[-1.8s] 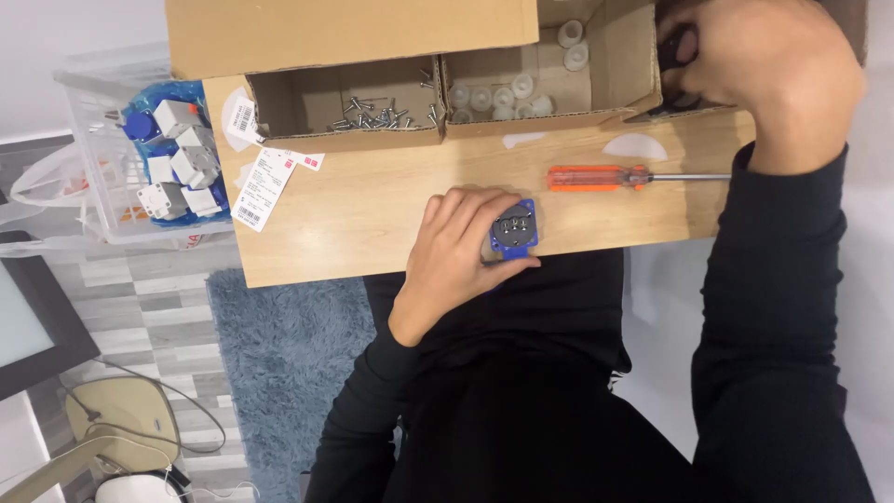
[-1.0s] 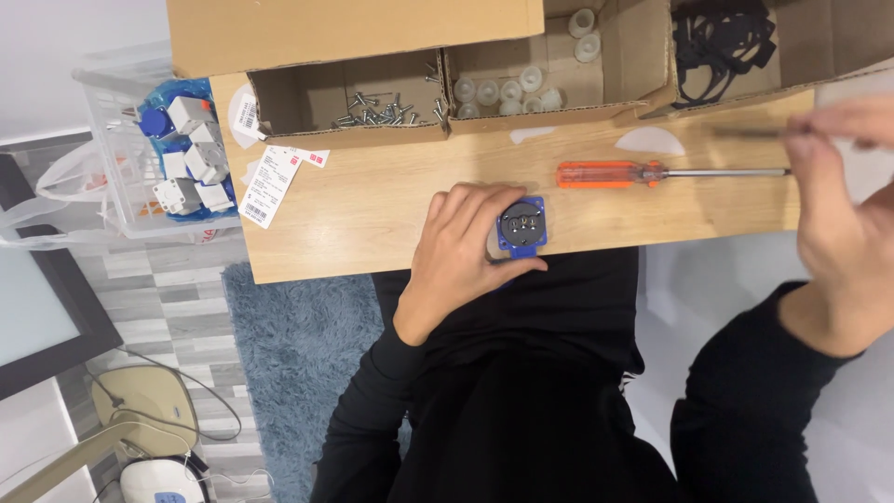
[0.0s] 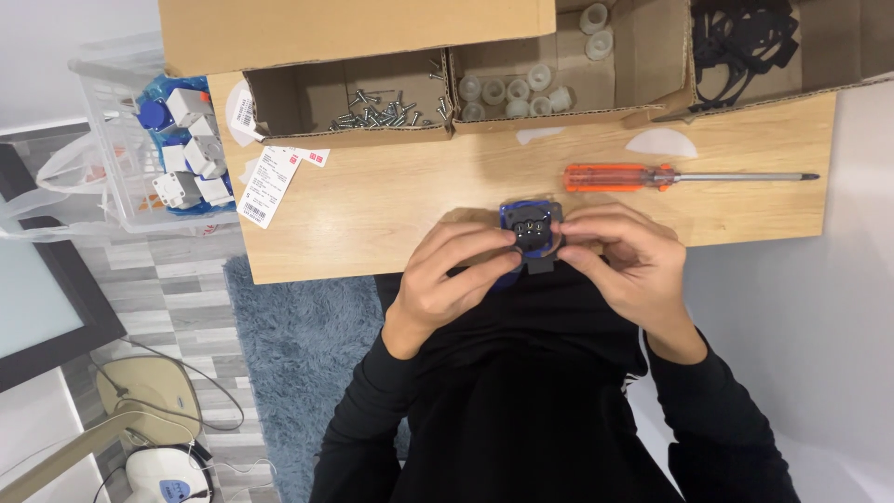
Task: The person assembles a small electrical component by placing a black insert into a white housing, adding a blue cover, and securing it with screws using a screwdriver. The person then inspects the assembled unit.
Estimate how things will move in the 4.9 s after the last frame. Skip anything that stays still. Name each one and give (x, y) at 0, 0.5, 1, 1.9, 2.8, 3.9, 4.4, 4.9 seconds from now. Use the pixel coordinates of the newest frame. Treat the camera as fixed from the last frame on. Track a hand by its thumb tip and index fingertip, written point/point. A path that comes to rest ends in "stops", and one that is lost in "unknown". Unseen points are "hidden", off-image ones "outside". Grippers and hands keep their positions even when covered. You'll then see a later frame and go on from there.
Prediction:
blue socket cover with black core: (528, 228) (527, 225) (527, 226) (527, 229) (528, 231) (525, 238) (503, 230) (499, 233)
black rubber gasket: (535, 235) (529, 230) (529, 230) (528, 228) (528, 234) (524, 239) (510, 230) (507, 230)
left hand: (519, 250)/(524, 257) (511, 235)/(516, 240) (513, 240)/(520, 244) (515, 243)/(518, 243) (506, 247)/(515, 252) (533, 270)/(525, 209) (523, 257)/(497, 200) (519, 262)/(491, 201)
right hand: (559, 246)/(563, 225) (552, 235)/(550, 239) (554, 231)/(552, 239) (545, 234)/(542, 235) (552, 234)/(540, 246) unknown

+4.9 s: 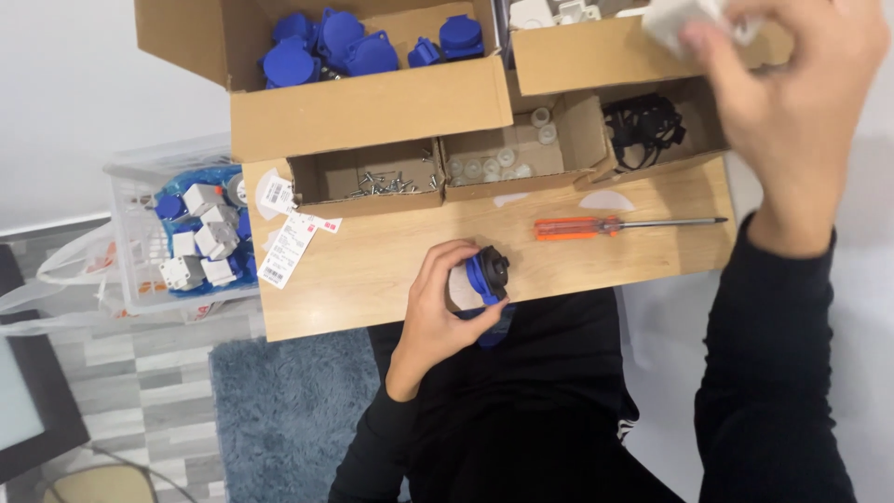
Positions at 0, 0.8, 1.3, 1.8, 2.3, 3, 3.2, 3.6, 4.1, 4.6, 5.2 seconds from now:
blue socket cover with black core: (486, 275) (438, 292) (492, 295) (496, 290) (494, 288) (495, 291) (493, 291) (496, 290) (497, 290) (496, 279) (499, 279)
black rubber gasket: (492, 272) (451, 288) hidden hidden hidden hidden hidden hidden hidden hidden hidden
white square housing: (687, 24) (500, 288) (495, 285) (497, 286) (494, 285) (489, 291) (488, 292) (489, 291) (489, 293) (490, 279) (496, 278)
small translucent white plug: hidden hidden hidden hidden hidden hidden hidden hidden hidden (591, 220) (574, 261)
left hand: (505, 299)/(477, 250) (456, 322)/(420, 267) (520, 306)/(479, 273) (523, 299)/(482, 273) (527, 305)/(487, 274) (527, 311)/(482, 275) (525, 313)/(479, 277) (529, 321)/(482, 274) (525, 322)/(484, 270) (515, 309)/(496, 267) (507, 299)/(501, 270)
right hand: (682, 41)/(726, 54) (492, 311)/(503, 263) (484, 314)/(499, 252) (487, 306)/(503, 249) (487, 306)/(503, 248) (534, 229)/(520, 172) (500, 171)/(527, 151) (505, 133)/(542, 171) (488, 139)/(510, 123) (565, 228)/(587, 209) (568, 274)/(573, 252)

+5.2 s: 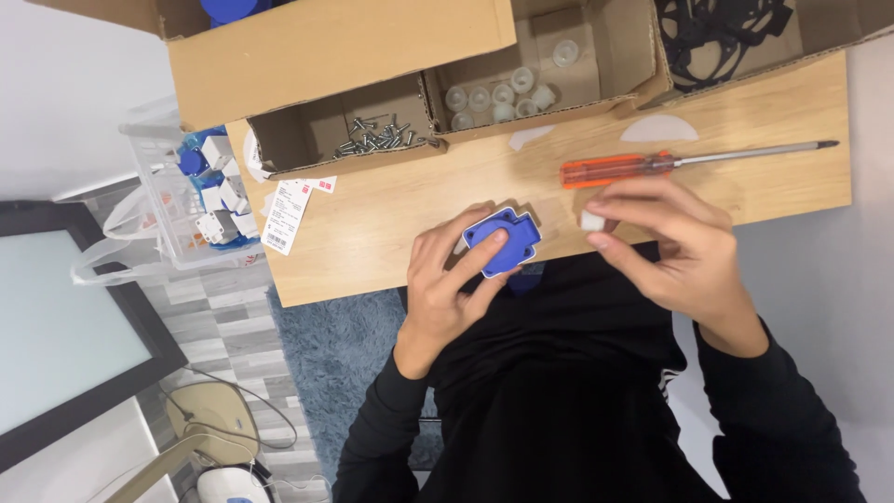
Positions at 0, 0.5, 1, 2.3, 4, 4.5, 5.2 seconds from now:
blue socket cover with black core: (503, 242) (498, 266) (505, 279) (560, 312) (527, 249) stops
white square housing: (500, 240) (501, 258) (506, 268) (547, 271) (525, 244) stops
small translucent white plug: (594, 219) (555, 256) (555, 260) hidden hidden hidden hidden
orange-handled screwdriver: (677, 162) (677, 162) (677, 162) (677, 162) hidden (639, 211) (485, 137)
left hand: (516, 262)/(503, 234) (514, 283)/(505, 256) (515, 292)/(513, 274) (547, 312)/(586, 342) (546, 388)/(552, 367) (550, 428)/(599, 410) (591, 415)/(619, 412)
right hand: (587, 235)/(592, 209) (559, 263)/(553, 245) (559, 268)/(556, 252) (590, 236)/(586, 281) unknown

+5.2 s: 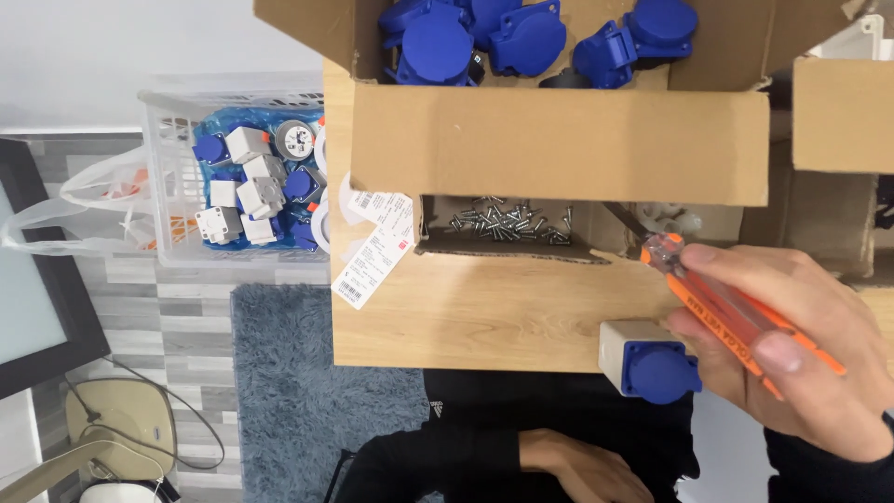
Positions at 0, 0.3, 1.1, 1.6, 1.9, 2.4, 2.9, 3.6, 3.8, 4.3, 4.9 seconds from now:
orange-handled screwdriver: (677, 265) (777, 318) outside outside outside outside (887, 451) outside outside outside outside
small silver screw: hidden (585, 199) (671, 334) (688, 402) (680, 404) (675, 407) (666, 416) (711, 416) (759, 444) outside (843, 501)
left hand: outside outside outside (695, 408)/(701, 389) (677, 404)/(684, 395) (675, 414)/(682, 412) (685, 432)/(690, 432) (670, 419)/(719, 393) (657, 417)/(717, 392) (672, 429)/(722, 395) (671, 429)/(717, 393)
right hand: (710, 331)/(695, 257) (837, 381)/(881, 360) outside outside outside outside outside outside outside outside outside

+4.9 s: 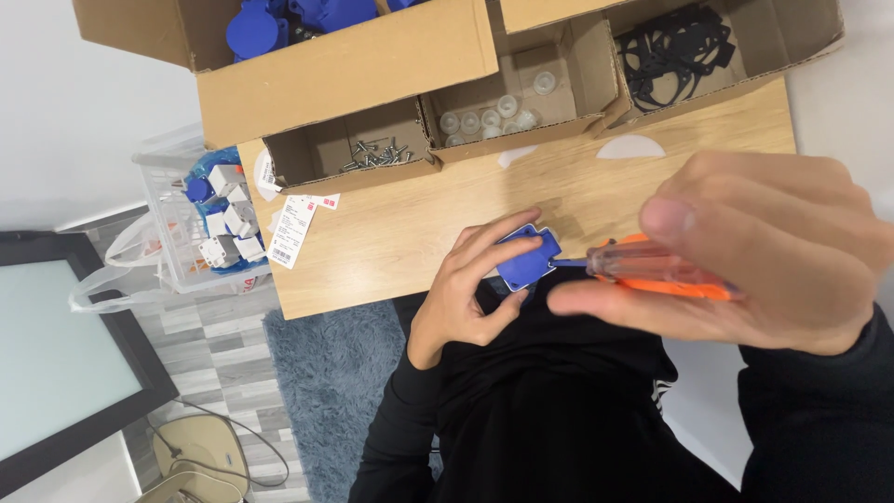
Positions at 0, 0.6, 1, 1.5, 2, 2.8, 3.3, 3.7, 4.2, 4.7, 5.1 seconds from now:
orange-handled screwdriver: (622, 264) (614, 261) (614, 255) (613, 267) (607, 274) (600, 278) (604, 280) (618, 279) (611, 282) (599, 280) (639, 305)
right hand: (548, 291)/(658, 239) (619, 277)/(618, 252) (643, 293)/(628, 220) (603, 256)/(681, 265) (671, 298)/(600, 266) (576, 321)/(604, 263) (626, 290)/(605, 280) (549, 284)/(613, 253) (636, 301)/(615, 246) (541, 323)/(604, 262) (670, 296)/(614, 266)

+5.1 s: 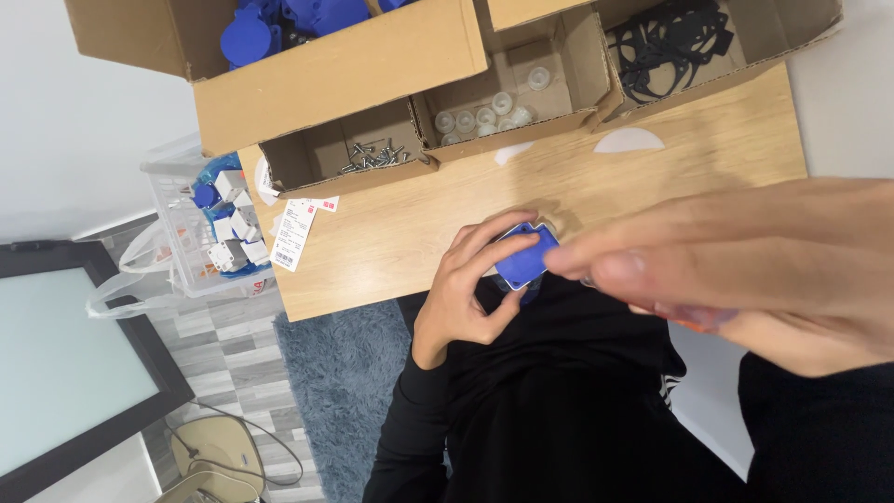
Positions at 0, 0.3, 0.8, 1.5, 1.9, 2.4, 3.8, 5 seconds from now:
blue socket cover with black core: (525, 254) (526, 255) (525, 259) (526, 254) (527, 254) (524, 247) (503, 222) (528, 273)
white square housing: (524, 254) (525, 255) (524, 259) (524, 254) (525, 254) (520, 249) (494, 227) (528, 285)
orange-handled screwdriver: (629, 296) (617, 292) (601, 275) (606, 261) (620, 323) (614, 258) (481, 136) (751, 356)
small silver screw: (552, 258) (553, 258) (551, 259) (554, 255) (553, 255) (547, 235) hidden hidden
left hand: (521, 285)/(537, 239) (523, 285)/(537, 239) (521, 285)/(536, 239) (528, 281)/(536, 237) (533, 282)/(536, 237) (550, 275)/(526, 230) (518, 259)/(492, 212) (506, 333)/(506, 315)
right hand: (663, 286)/(598, 257) (595, 297)/(573, 268) (602, 315)/(567, 282) (599, 295)/(586, 271) (609, 293)/(580, 262) (605, 284)/(600, 234) (516, 159)/(498, 120) outside

